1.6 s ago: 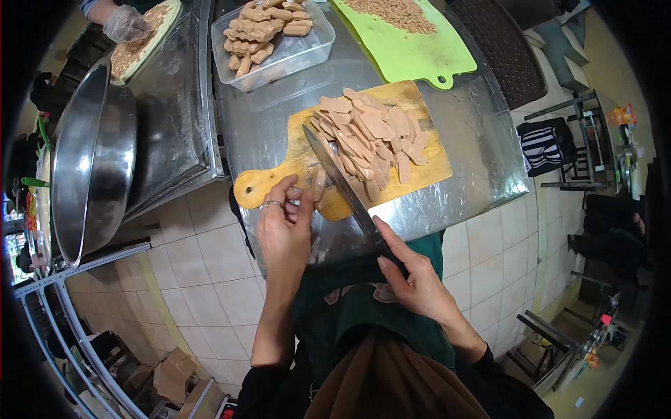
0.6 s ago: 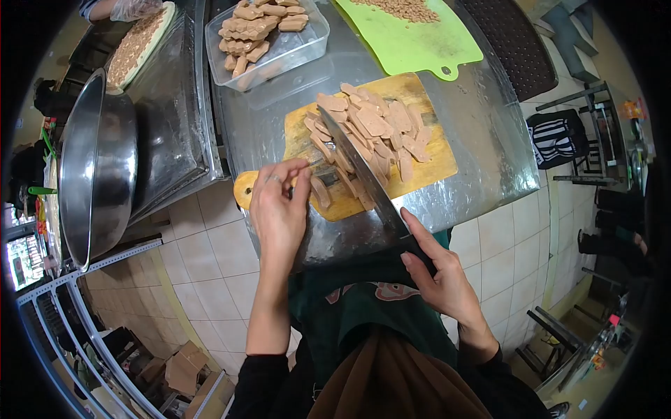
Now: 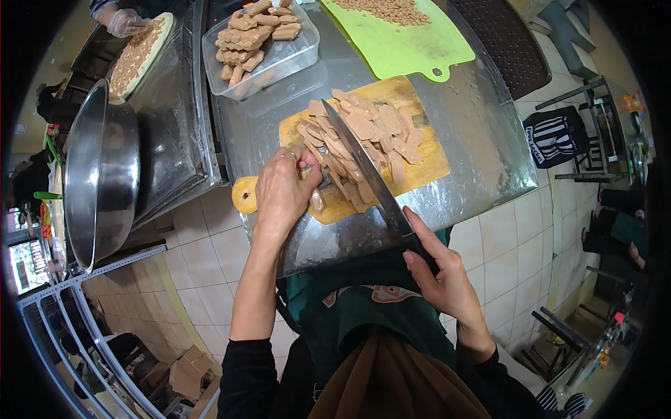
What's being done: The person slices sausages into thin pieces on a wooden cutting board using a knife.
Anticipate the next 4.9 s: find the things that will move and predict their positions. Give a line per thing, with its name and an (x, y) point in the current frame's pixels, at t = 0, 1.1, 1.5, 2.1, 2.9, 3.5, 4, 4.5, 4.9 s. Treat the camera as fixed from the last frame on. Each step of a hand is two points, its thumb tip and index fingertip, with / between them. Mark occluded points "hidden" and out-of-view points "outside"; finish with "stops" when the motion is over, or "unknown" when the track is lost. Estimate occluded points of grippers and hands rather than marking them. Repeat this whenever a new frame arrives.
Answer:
kitchen knife with black handle: (377, 183) (452, 173) (366, 206) (347, 224) (345, 228) (332, 213) stops
clear plastic sausage casing: (306, 171) (342, 11) hidden hidden hidden hidden hidden hidden hidden
left hand: (312, 168)/(305, 164) (354, 10)/(348, 12) (288, 180)/(286, 186) (313, 196)/(310, 202) stops
right hand: (405, 260)/(408, 212) (462, 247)/(471, 206) (405, 278)/(404, 232) (400, 294)/(381, 247) (407, 296)/(380, 245) (392, 282)/(362, 226) (391, 269)/(371, 228) (388, 277)/(369, 230) (394, 278)/(368, 229)

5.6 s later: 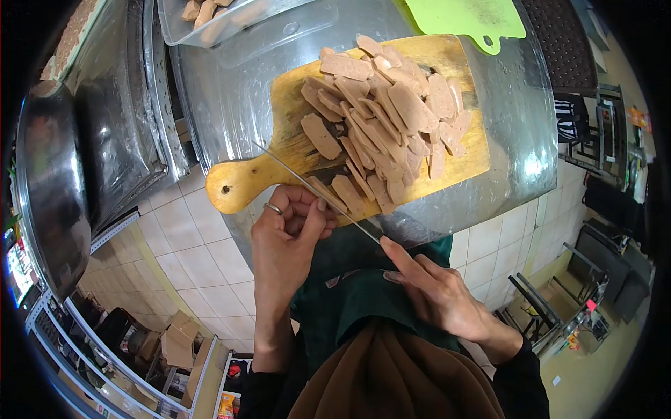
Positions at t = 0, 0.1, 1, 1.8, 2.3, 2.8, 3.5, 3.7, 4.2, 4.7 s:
kitchen knife with black handle: (338, 207) (324, 196) (364, 185) (462, 166) (472, 155) (484, 159) (368, 208) (375, 217) (372, 207) (383, 215)
short pinkish sausage: hidden hidden hidden hidden hidden hidden (301, 202) (303, 185) (321, 181) (321, 181)
clear plastic sausage casing: hidden hidden hidden hidden hidden hidden (279, 204) (287, 190) (293, 198) hidden
left hand: (318, 200)/(315, 201) (319, 199)/(317, 200) (323, 195)/(319, 200) (339, 132)/(326, 126) outside outside (308, 201)/(289, 173) (309, 188)/(285, 162) (294, 208)/(282, 199) (371, 4)/(344, 5)
right hand: (405, 283)/(387, 237) (399, 278)/(377, 230) (418, 246)/(401, 197) (485, 247)/(484, 196) (488, 241)/(490, 188) (491, 240)/(497, 192) (408, 289)/(409, 242) (416, 287)/(417, 244) (416, 283)/(414, 237) (420, 278)/(419, 233)

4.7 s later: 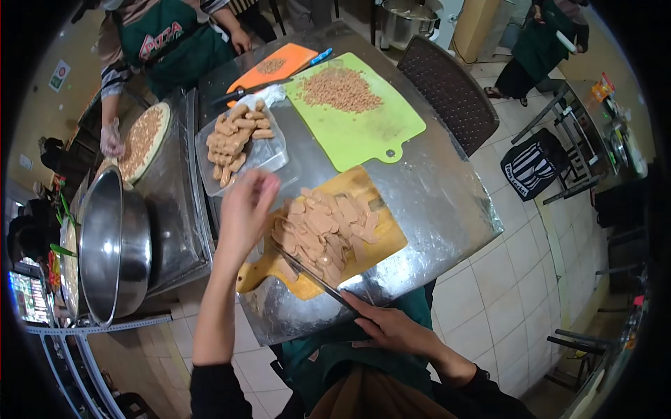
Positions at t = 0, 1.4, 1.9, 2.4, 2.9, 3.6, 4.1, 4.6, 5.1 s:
kitchen knife with black handle: (320, 283) (311, 280) (316, 285) (312, 291) (297, 281) (304, 281) stops
left hand: (275, 184)/(269, 185) (284, 269)/(280, 271) stops
right hand: (359, 326)/(346, 292) (351, 330)/(339, 297) (357, 334)/(342, 300) (361, 344)/(339, 306) (350, 334)/(323, 293) (346, 328)/(326, 290) (348, 329)/(330, 293) (349, 334)/(331, 298) (346, 332)/(325, 294)

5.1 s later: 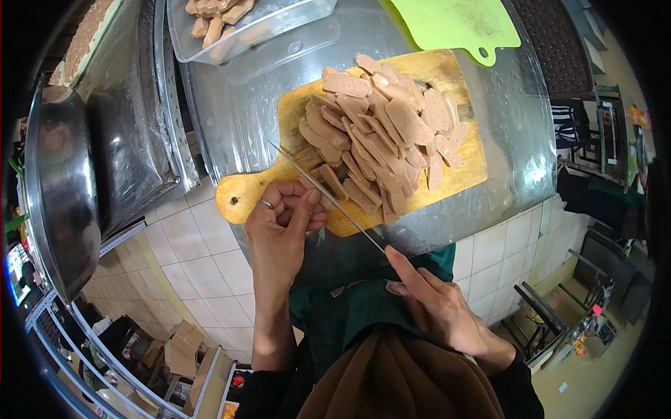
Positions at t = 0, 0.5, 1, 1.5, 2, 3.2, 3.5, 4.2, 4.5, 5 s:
kitchen knife with black handle: (346, 215) (331, 197) (315, 183) (339, 190) (426, 170) (479, 147) (462, 167) (355, 214) (349, 205) (355, 214)
short pinkish sausage: hidden hidden hidden hidden hidden hidden (248, 7) (306, 194) (316, 195) (318, 196)
right hand: (405, 296)/(393, 246) (395, 278)/(380, 229) (383, 261)/(369, 216) (395, 255)/(382, 215) (456, 254)/(454, 194) (487, 247)/(494, 196) (471, 267)/(482, 212) (400, 279)/(395, 235) (397, 278)/(392, 230) (413, 294)/(408, 251)

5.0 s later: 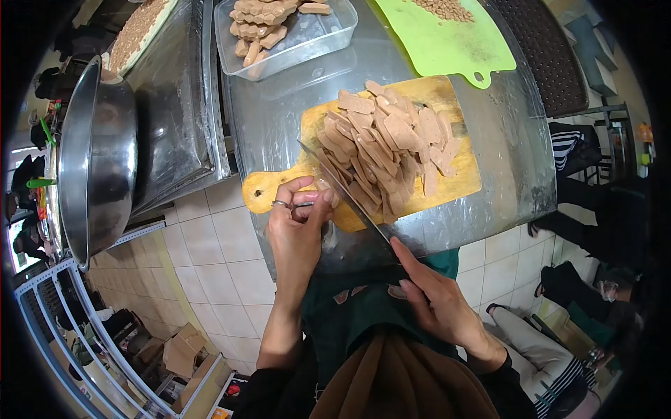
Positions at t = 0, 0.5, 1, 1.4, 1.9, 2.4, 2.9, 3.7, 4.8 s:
kitchen knife with black handle: (356, 206) (363, 226) (352, 220) (342, 210) (346, 206) (342, 204) (344, 208) (335, 198) (382, 165)
short pinkish sausage: (328, 193) (328, 193) (329, 194) (329, 193) (330, 194) (327, 196) (328, 194) (328, 196) (328, 166)
left hand: (328, 193)/(312, 181) (325, 194)/(313, 182) (323, 192)/(313, 183) (325, 192)/(312, 183) (325, 191)/(315, 184) (323, 190)/(315, 184) (320, 193)/(314, 183) (322, 192)/(313, 185) (321, 165)/(312, 154)
right hand: (405, 284)/(399, 239) (407, 306)/(396, 252) (396, 321)/(391, 249) (397, 293)/(381, 237) (391, 280)/(382, 231) (393, 283)/(383, 238) (393, 289)/(382, 239) (376, 269)/(368, 223) (413, 239)/(411, 186)

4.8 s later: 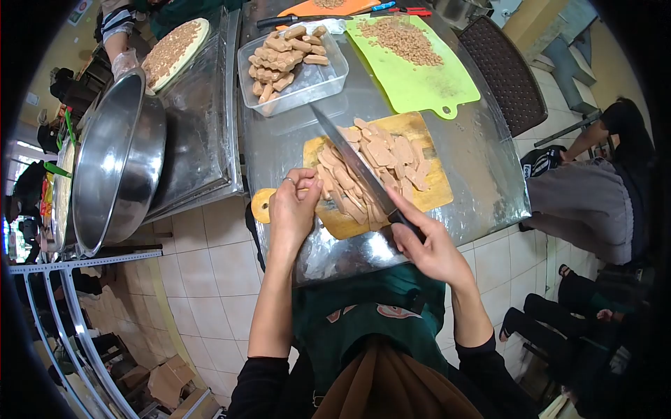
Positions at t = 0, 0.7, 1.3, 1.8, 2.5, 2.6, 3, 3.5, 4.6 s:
kitchen knife with black handle: (365, 174) (372, 188) (399, 195) (440, 195) (369, 207) (342, 221) (346, 215) (344, 213) (347, 232)
short pinkish sausage: hidden hidden hidden (282, 82) (305, 211) (302, 216) (320, 213) (323, 204) (324, 204)
left hand: (318, 182)/(312, 175) (356, 185)/(355, 178) (272, 87)/(272, 84) (276, 87)/(268, 85) (301, 204)/(296, 202) (296, 210)/(290, 206) (316, 207)/(307, 200) stops
right hand: (393, 232)/(387, 190) (406, 239)/(394, 207) (447, 266)/(443, 230) (463, 260)/(466, 224) (403, 274)/(398, 234) (381, 286)/(374, 244) (380, 272)/(373, 232) (380, 268)/(372, 228) (396, 306)/(379, 253)

